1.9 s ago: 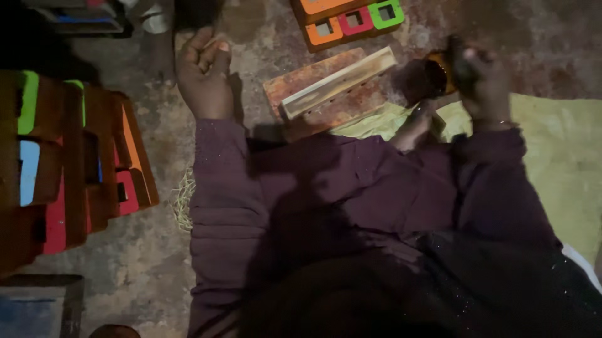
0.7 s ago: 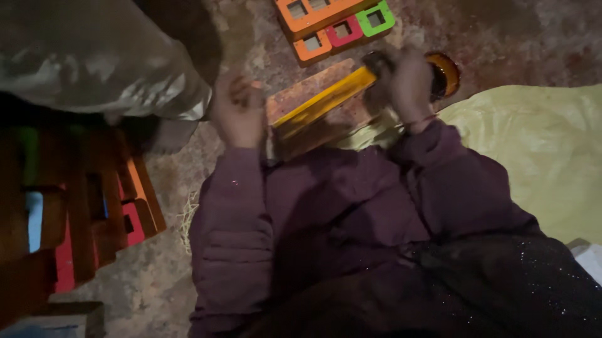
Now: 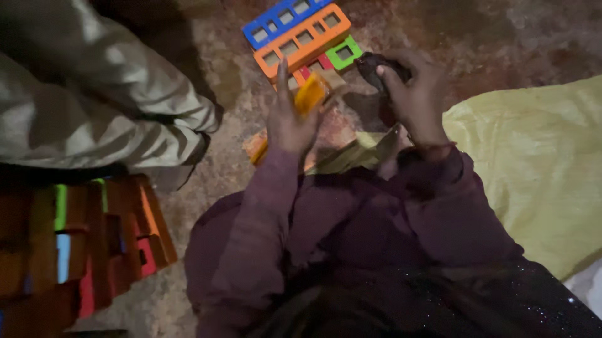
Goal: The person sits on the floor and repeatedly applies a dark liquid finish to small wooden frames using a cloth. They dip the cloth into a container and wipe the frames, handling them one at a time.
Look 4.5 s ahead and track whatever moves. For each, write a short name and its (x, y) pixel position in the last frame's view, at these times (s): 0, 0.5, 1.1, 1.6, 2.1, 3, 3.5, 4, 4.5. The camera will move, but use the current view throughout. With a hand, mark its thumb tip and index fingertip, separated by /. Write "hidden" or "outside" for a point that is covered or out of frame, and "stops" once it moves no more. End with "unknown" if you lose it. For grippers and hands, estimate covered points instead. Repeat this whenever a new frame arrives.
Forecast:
dark stained cloth: (378, 69) (309, 97) (320, 90) (289, 134) (311, 111) (328, 94) (329, 89) (333, 80) (297, 101)
orange-faced wooden frame: (309, 101) (285, 130) (277, 111) (264, 148) (262, 144) (283, 127) (273, 113) (276, 142) (296, 129)
left hand: (322, 105)/(281, 61) (288, 144)/(234, 116) (271, 123)/(240, 60) (272, 151)/(216, 118) (249, 169)/(191, 136) (274, 152)/(242, 114) (286, 126)/(264, 74) (299, 142)/(290, 95) (303, 133)/(252, 91)
right hand: (382, 70)/(385, 56) (320, 102)/(318, 88) (322, 88)/(321, 75) (295, 132)/(292, 118) (312, 110)/(307, 104) (326, 95)/(322, 85) (333, 81)/(336, 71) (338, 75)/(340, 66) (309, 107)/(307, 92)

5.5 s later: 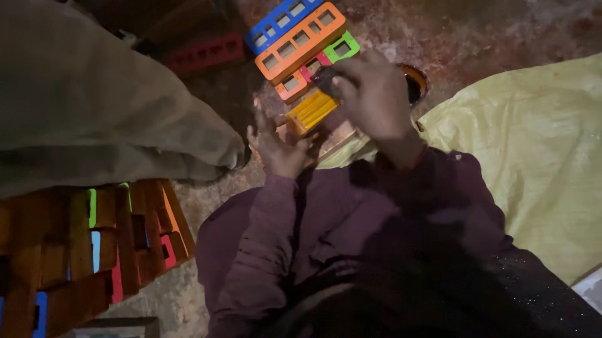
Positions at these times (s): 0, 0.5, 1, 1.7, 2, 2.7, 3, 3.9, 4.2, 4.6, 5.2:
dark stained cloth: (329, 81) (346, 98) (320, 87) (400, 38) (405, 29) (401, 34) (384, 46) (431, 31) (387, 53) (265, 160) (282, 152)
orange-faced wooden frame: (312, 117) (295, 115) (290, 118) (311, 70) (318, 63) stops
orange-faced wooden frame: hidden hidden hidden (207, 74) (207, 74) (207, 74) (201, 84) (313, 105) (298, 136) (307, 133) (307, 136)
left hand: (302, 135)/(254, 99) (299, 133)/(238, 104) (290, 138)/(263, 121) (283, 82)/(291, 84) (292, 81)/(300, 84) (238, 59)/(235, 65) (250, 67)/(238, 61) (292, 106)/(269, 77) (281, 170)/(241, 139) (278, 177)/(234, 146) (278, 179)/(238, 144)
right hand: (336, 84)/(335, 71) (347, 86)/(346, 70) (326, 89)/(325, 79) (406, 35)/(409, 26) (415, 28)/(418, 20) (411, 31)/(415, 23) (388, 43)/(394, 34) (442, 24)/(447, 16) (391, 48)/(395, 37) (276, 162)/(271, 151) (297, 148)/(281, 141)

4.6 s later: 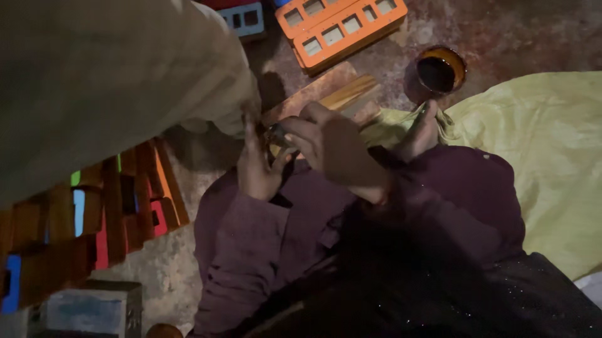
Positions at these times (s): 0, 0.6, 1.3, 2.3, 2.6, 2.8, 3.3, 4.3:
dark stained cloth: (282, 133) (297, 125) (373, 88) (385, 71) (372, 79) (402, 81) (330, 89) (369, 68)
orange-faced wooden frame: (329, 108) (324, 111) (308, 113) (339, 92) (325, 91) (314, 91) (298, 117) (321, 108)
left hand: (288, 153)/(246, 112) (284, 153)/(246, 110) (334, 108)/(339, 53) (319, 119)/(276, 75) (309, 118)/(259, 75) (313, 102)/(247, 31) (306, 129)/(238, 80) (289, 150)/(264, 103)
right hand: (295, 137)/(290, 124) (315, 124)/(299, 113) (377, 82)/(379, 71) (393, 68)/(388, 56) (377, 76)/(374, 66) (399, 70)/(402, 56) (337, 90)/(337, 75) (373, 61)/(368, 49)

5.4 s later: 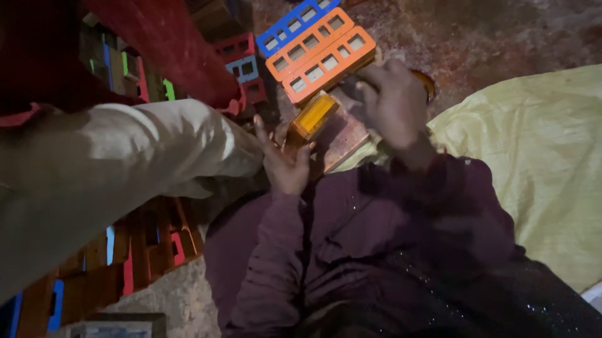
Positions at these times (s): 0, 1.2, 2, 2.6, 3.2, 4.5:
dark stained cloth: (356, 88) (402, 88) (427, 77) (440, 77) (376, 101) (330, 112)
orange-faced wooden frame: (312, 120) (313, 103) (332, 128) (334, 130) (325, 136) (322, 133)
left hand: (305, 145)/(253, 117) (301, 117)/(285, 50) (307, 164)/(273, 129) (293, 154)/(275, 136) (280, 151)/(267, 141) (331, 143)/(290, 106)
right hand: (354, 82)/(357, 69) (403, 78)/(412, 71) (424, 69)/(429, 61) (435, 62)/(435, 62) (372, 101)/(372, 91) (337, 114)/(334, 98)

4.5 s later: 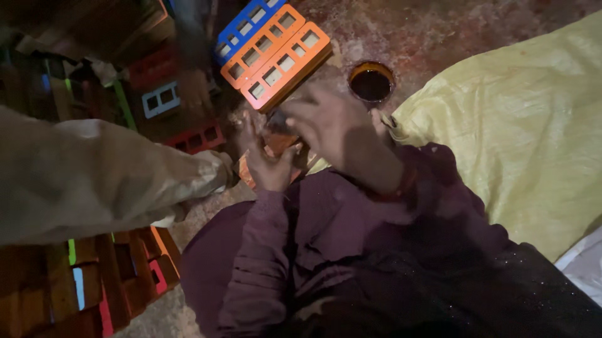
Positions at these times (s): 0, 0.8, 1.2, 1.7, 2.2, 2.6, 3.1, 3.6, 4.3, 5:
dark stained cloth: (282, 120) (288, 111) (348, 96) (355, 69) (361, 62) (363, 63) (358, 68) (376, 56) (377, 41) (379, 55)
orange-faced wooden frame: (280, 141) (256, 136) (195, 77) (254, 16) (280, 12) (281, 25) (276, 22) stops
red-faced wooden frame: hidden hidden hidden hidden hidden (156, 53) (152, 57) (140, 44) (291, 124) (277, 154)
left hand: (296, 147)/(247, 116) (261, 156)/(253, 148) (204, 117)/(168, 101) (273, 47)/(253, 3) (280, 41)/(279, 25) (275, 56)/(278, 31) (213, 32)/(188, 24) (179, 26)/(158, 2) (313, 136)/(312, 105) (302, 171)/(296, 157)
right hand: (290, 122)/(284, 105) (295, 123)/(284, 96) (353, 96)/(350, 79) (355, 74)/(356, 54) (360, 65)/(363, 45) (364, 66)/(367, 48) (359, 72)/(362, 54) (376, 62)/(384, 48) (369, 32)/(381, 16) (373, 53)/(375, 35)

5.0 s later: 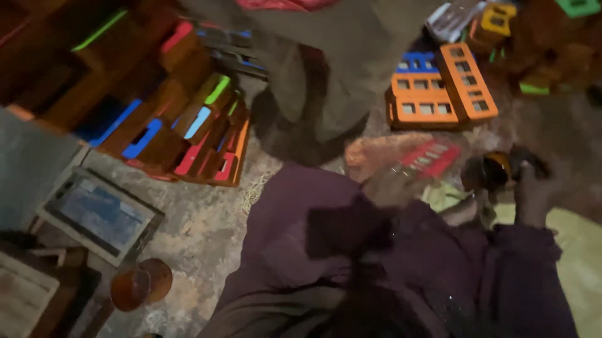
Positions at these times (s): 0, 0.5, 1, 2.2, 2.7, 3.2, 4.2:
dark stained cloth: (527, 161) (524, 159) (525, 160) (525, 160) (525, 160) (531, 168) (380, 185)
red-faced wooden frame: (425, 161) (424, 155) (411, 156) (413, 160) (417, 162) stops
left hand: (416, 188)/(431, 175) (392, 185)/(394, 155) (367, 174)/(370, 146) (285, 67)/(278, 57) (380, 185)/(386, 151) (369, 179)/(374, 158) (353, 136)/(348, 125)
right hand: (524, 156)/(537, 147) (523, 161)/(534, 154) (525, 154)/(539, 148) (523, 154)/(535, 144) (524, 159)/(535, 149) (527, 162)/(537, 155) (393, 197)/(388, 173)

